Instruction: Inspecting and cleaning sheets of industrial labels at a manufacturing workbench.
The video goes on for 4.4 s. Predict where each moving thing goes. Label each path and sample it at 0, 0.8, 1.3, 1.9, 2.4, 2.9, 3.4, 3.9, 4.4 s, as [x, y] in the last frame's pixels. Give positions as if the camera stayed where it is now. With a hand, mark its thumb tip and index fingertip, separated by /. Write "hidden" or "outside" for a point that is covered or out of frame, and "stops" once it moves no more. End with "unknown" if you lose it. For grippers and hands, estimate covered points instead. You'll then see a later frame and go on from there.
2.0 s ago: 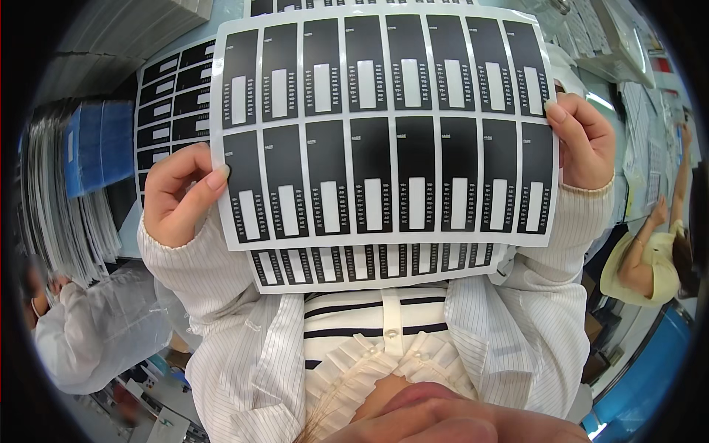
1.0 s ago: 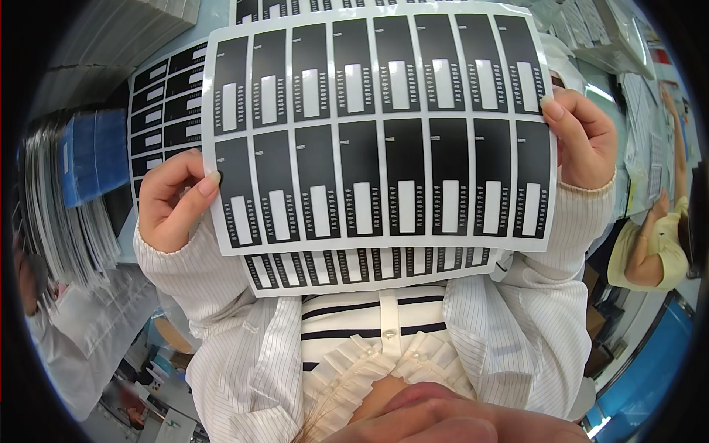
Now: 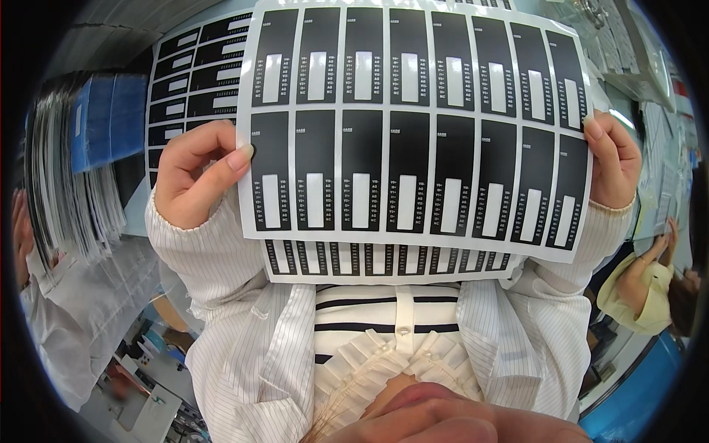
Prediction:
glossy sheet of black labels: [430, 109] [413, 107] [407, 108] [429, 111] [428, 112] [444, 115] [437, 116] [438, 116] [430, 104]
black label with window: [568, 194] [568, 193] [561, 191] [566, 193] [563, 192] [557, 190] [545, 189] [544, 189] [529, 168]
left hand: [242, 158]/[249, 160] [243, 154]/[252, 158] [239, 155]/[248, 159] [235, 153]/[248, 154] [225, 151]/[238, 152] [223, 150]/[232, 155] [211, 148]/[222, 150] [207, 146]/[221, 145] [221, 142]/[230, 143]
right hand: [589, 124]/[581, 129] [594, 119]/[583, 123] [587, 119]/[575, 124] [584, 117]/[575, 123] [581, 121]/[570, 125] [573, 120]/[562, 131] [564, 121]/[555, 136] [565, 123]/[555, 134] [554, 124]/[541, 117]

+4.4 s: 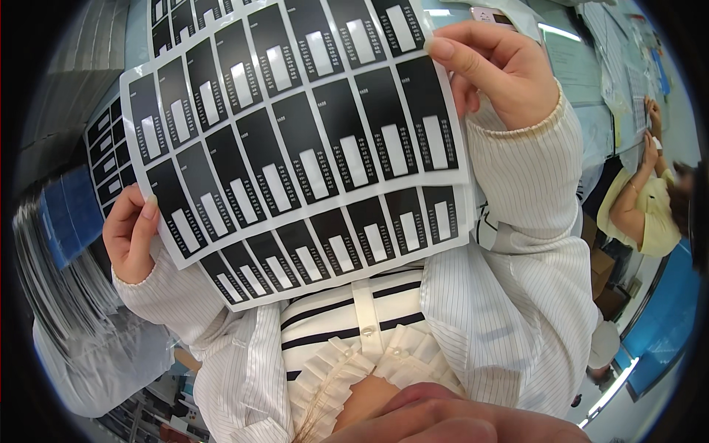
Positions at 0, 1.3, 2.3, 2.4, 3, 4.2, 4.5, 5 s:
glossy sheet of black labels: [284, 97] [275, 91] [273, 106] [275, 110] [263, 137] [252, 132] [240, 124] [265, 125]
black label with window: [428, 113] [419, 105] [419, 118] [416, 130] [395, 160] [232, 268] [182, 229] hidden
left hand: [145, 204]/[153, 202] [146, 208]/[155, 204] [146, 215]/[153, 216] [149, 220]/[154, 222] [263, 283]/[222, 239] [247, 293]/[210, 248] [196, 219]/[169, 216] [131, 209]/[129, 216]
right hand: [438, 51]/[429, 51] [433, 145]/[422, 78] [433, 140]/[419, 90] [435, 138]/[420, 98] [389, 83]/[388, 101] [409, 45]/[401, 16] [434, 27]/outside [554, 58]/[539, 20]

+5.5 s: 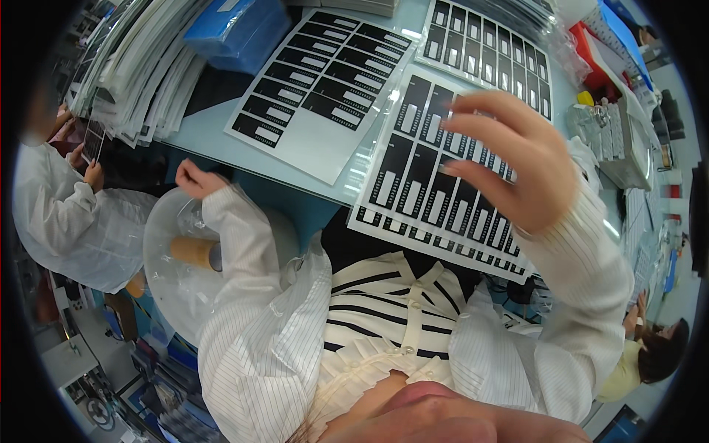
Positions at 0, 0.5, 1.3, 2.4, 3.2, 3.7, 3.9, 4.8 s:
glossy sheet of black labels: [465, 164] [465, 164] [465, 164] [478, 173] stops
black label with window: [336, 110] [337, 114] [329, 105] [549, 229] [534, 230] stops
left hand: [190, 161]/[189, 162] [336, 174]/[343, 155] [334, 171]/[343, 154] [366, 159]/[368, 131] [357, 156]/[362, 130] [355, 157]/[364, 130] [355, 156]/[364, 131] [349, 155]/[358, 125]
right hand: [459, 167]/[457, 123] [364, 129]/[344, 89] [354, 118]/[356, 109] [547, 266]/[553, 257] [528, 269]/[533, 261] [528, 268]/[534, 258] [529, 269]/[534, 260] [566, 237]/[574, 233]

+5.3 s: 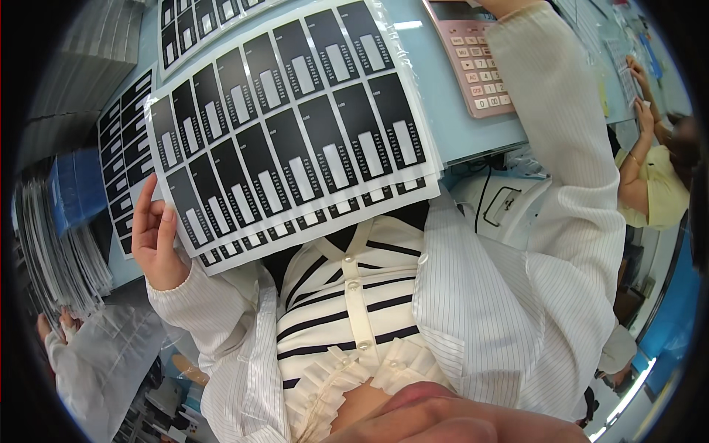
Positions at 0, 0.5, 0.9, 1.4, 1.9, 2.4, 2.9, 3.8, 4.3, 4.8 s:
glossy sheet of black labels: [277, 114] [283, 111] [282, 112] [283, 112] [277, 105] [278, 108] [277, 109] [280, 116] [277, 127] [278, 131]
black label with window: [397, 120] [397, 120] [397, 120] [397, 120] [397, 120] [397, 120] [397, 120] [399, 117] [410, 121] [412, 129]
white wiping cloth: hidden outside outside [540, 67] [410, 82] [390, 91] [430, 58] [489, 15] outside outside
left hand: [169, 209]/[154, 179] [173, 211]/[157, 180] [175, 214]/[158, 183] [172, 213]/[156, 183] [168, 207]/[154, 177] [164, 213]/[149, 185] [168, 209]/[151, 181] [170, 208]/[153, 178] [177, 206]/[162, 171] [174, 204]/[167, 172]
right hand: outside outside outside [580, 19]/outside [437, 111]/[415, 92] [423, 122]/[395, 104] [453, 101]/[433, 71] [506, 50]/[491, 15] outside outside

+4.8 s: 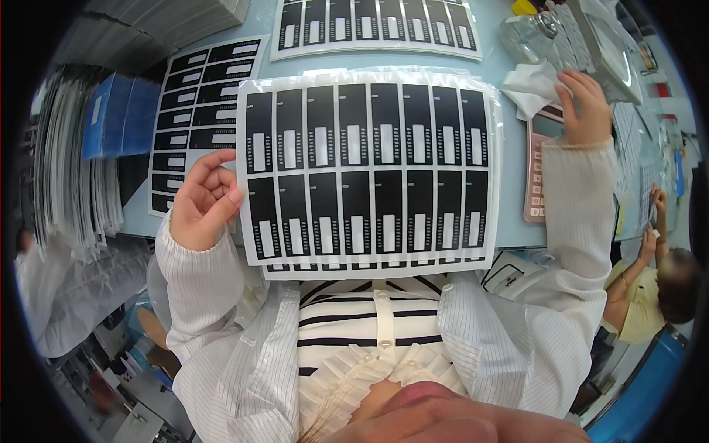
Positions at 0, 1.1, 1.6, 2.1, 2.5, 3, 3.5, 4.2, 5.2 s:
glossy sheet of black labels: [370, 167] [380, 2] outside [378, 0] [379, 1] [378, 4] [372, 10] stops
black label with window: [474, 208] [466, 34] stops
left hand: [241, 188]/[239, 152] [274, 10]/[263, 10] [289, 61]/[278, 15] [285, 57]/[279, 21] [284, 55]/[278, 23] [287, 57]/[277, 24] [276, 49]/[265, 24] [277, 137]/[266, 81] [270, 134]/[265, 95]
right hand: [567, 88]/[568, 76] [485, 12]/[489, 13] [460, 69]/[469, 27] [467, 59]/[476, 30] outside outside [477, 64]/[468, 20] [298, 94]/[272, 79] [290, 94]/[272, 82]

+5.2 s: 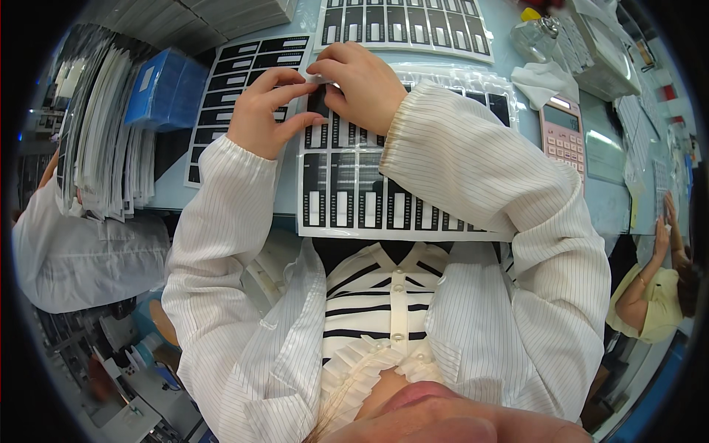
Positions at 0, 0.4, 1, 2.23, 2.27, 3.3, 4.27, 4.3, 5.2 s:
clear protective film: [374, 153] [372, 152] [374, 143] [394, 142] [396, 144] [390, 145] [381, 135] [374, 142] [372, 136]
left hand: [314, 119]/[312, 85] [299, 69]/[293, 79] [327, 69]/[319, 80] [318, 127]/[351, 95] [317, 126]/[350, 95] [328, 178]/[341, 88] [323, 162]/[341, 88] [324, 171]/[342, 87] [349, 192]/[354, 87]
right hand: [333, 86]/[318, 74] [326, 91]/[324, 89] [373, 127]/[367, 123] [427, 173]/[422, 167] [431, 177]/[425, 170] [421, 184]/[411, 171] [400, 162]/[370, 145] [397, 156]/[369, 138] [392, 178]/[352, 170]

